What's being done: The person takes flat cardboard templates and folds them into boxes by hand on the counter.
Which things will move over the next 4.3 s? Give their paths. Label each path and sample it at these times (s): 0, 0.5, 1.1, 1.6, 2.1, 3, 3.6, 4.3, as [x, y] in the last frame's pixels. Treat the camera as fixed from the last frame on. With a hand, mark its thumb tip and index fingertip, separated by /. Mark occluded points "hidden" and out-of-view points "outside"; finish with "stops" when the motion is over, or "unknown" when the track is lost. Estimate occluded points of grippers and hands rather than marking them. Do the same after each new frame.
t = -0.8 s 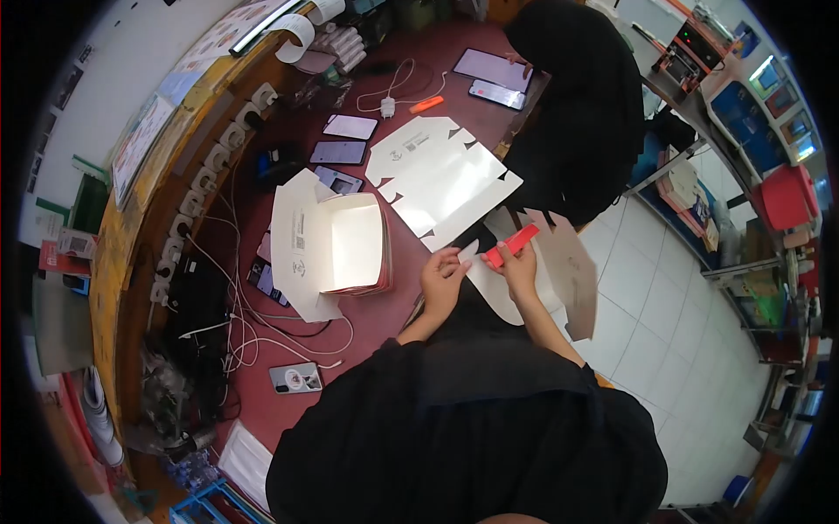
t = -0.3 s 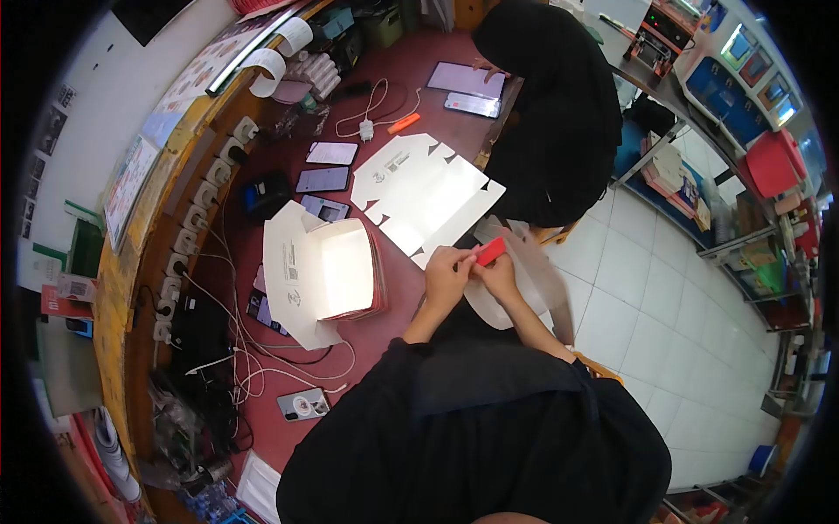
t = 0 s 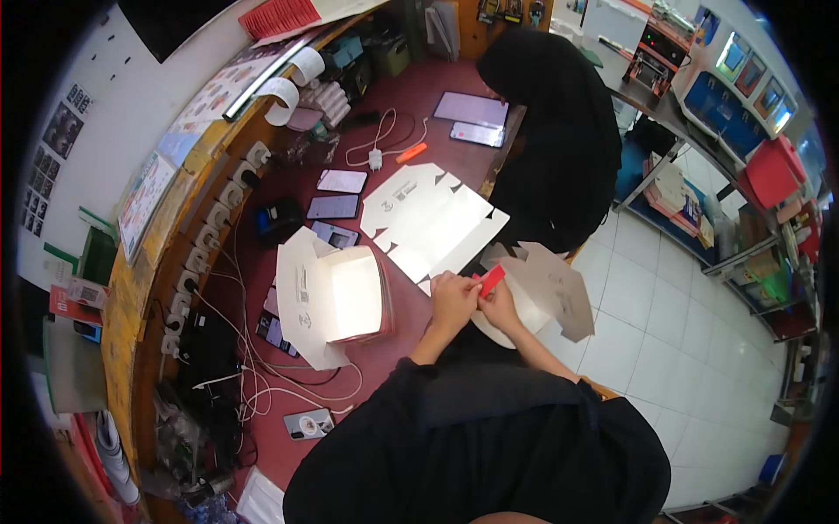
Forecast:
red and white cardboard food box: [527, 293] [528, 288] [525, 289] [551, 297] [528, 296] [317, 293] [327, 297] [346, 288]
left hand: [479, 286]/[476, 282] [477, 287]/[473, 283] [497, 267]/[481, 248] [511, 280]/[510, 258] [481, 297]/[475, 278] [361, 346]/[351, 336] [367, 340]/[362, 335] [385, 333]/[377, 330]
right hand: [472, 292]/[483, 276] [470, 296]/[483, 275] [484, 305]/[484, 285] [494, 283]/[498, 271] [475, 297]/[480, 281] [336, 333]/[323, 326] [369, 335]/[369, 323] [384, 339]/[362, 311]

